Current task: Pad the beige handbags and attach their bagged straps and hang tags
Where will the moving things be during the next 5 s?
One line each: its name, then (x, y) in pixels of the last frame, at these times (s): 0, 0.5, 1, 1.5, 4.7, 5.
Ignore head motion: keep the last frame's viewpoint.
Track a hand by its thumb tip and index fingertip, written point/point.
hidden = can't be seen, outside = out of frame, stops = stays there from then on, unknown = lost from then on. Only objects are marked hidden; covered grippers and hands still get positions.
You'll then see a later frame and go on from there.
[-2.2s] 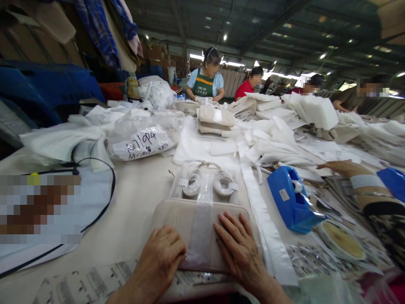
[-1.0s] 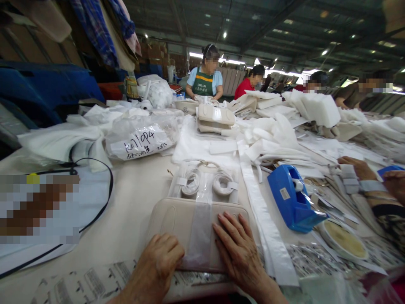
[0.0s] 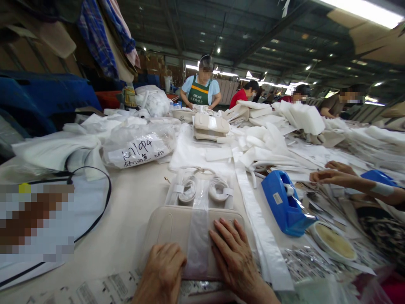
beige handbag with coiled straps: (198, 230) (199, 227) (199, 232) (201, 228) hidden (195, 201)
brown cardboard hang tag: hidden hidden hidden hidden (341, 165) (302, 163)
left hand: (176, 261)/(185, 271) (166, 219)/(158, 199) (164, 214)/(159, 197) (200, 176)/(198, 179) unknown
right hand: (220, 247)/(209, 231) (230, 231)/(243, 211) (234, 241)/(248, 220) (218, 238)/(221, 220) (338, 164)/(317, 155) (301, 162)/(277, 153)

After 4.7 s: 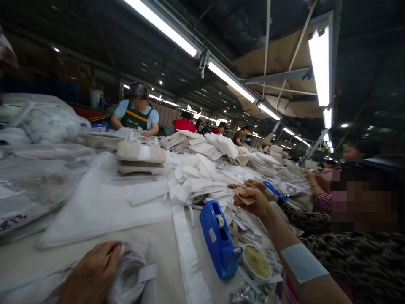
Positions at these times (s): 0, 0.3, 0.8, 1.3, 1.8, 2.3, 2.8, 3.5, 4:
brown cardboard hang tag: (244, 196) (218, 204) (166, 245) (163, 245) (174, 245) (185, 246) (182, 246) (176, 250) (178, 253)
right hand: (242, 195)/(230, 188) (217, 204)/(199, 194) (163, 247)/(137, 240) (152, 248)/(131, 238) (168, 246)/(150, 229) (183, 247)/(181, 228) (197, 245)/(184, 226) (180, 242)/(171, 239) (181, 246)/(183, 231)

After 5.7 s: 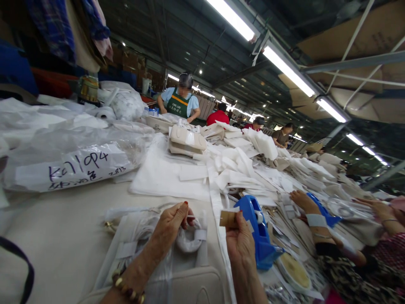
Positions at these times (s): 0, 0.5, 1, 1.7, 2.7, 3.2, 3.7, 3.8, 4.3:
brown cardboard hang tag: (229, 219) hidden hidden hidden hidden (213, 223) hidden hidden hidden
left hand: (191, 202)/(191, 218) (194, 203)/(190, 223) (189, 201)/(190, 220) (188, 200)/(190, 214) (192, 207)/(192, 223) (176, 214)/(183, 217) (175, 212)/(182, 212) (176, 211)/(182, 212) (177, 208)/(182, 211)
right hand: (239, 211)/(239, 214) (217, 226)/(219, 216) (195, 226)/(191, 224) (193, 220)/(191, 222) (199, 214)/(200, 219) (207, 194)/(208, 202) (185, 209)/(182, 212) (184, 209)/(182, 212) (195, 209)/(189, 210)

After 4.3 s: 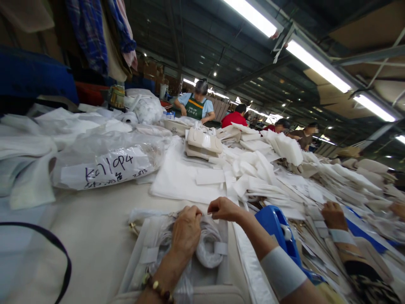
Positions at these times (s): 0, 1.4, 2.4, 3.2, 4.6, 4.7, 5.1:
left hand: (196, 214)/(201, 218) (206, 216)/(208, 197) (196, 211)/(202, 200) (195, 215)/(201, 214) unknown
right hand: (213, 217)/(207, 218) (205, 210)/(208, 205) (212, 204)/(211, 207) (227, 218)/(228, 213) (195, 270)/(195, 244) stops

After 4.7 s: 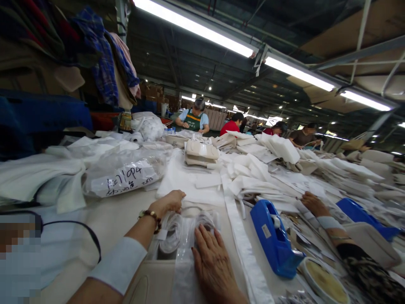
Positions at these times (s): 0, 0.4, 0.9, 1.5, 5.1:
right hand: (194, 248)/(193, 230) (194, 247)/(193, 230) (195, 248)/(194, 230) (196, 246)/(194, 229) outside

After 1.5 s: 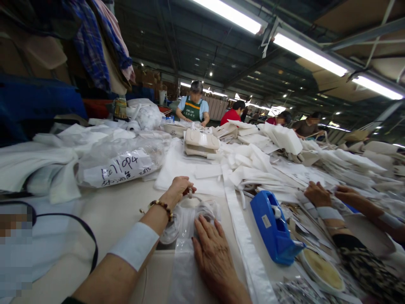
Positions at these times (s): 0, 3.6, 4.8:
beige handbag with coiled straps: (185, 258) hidden (183, 280)
small clear printed plastic bag: hidden outside (228, 264)
right hand: (195, 237)/(193, 221) outside (255, 258)/(261, 248)

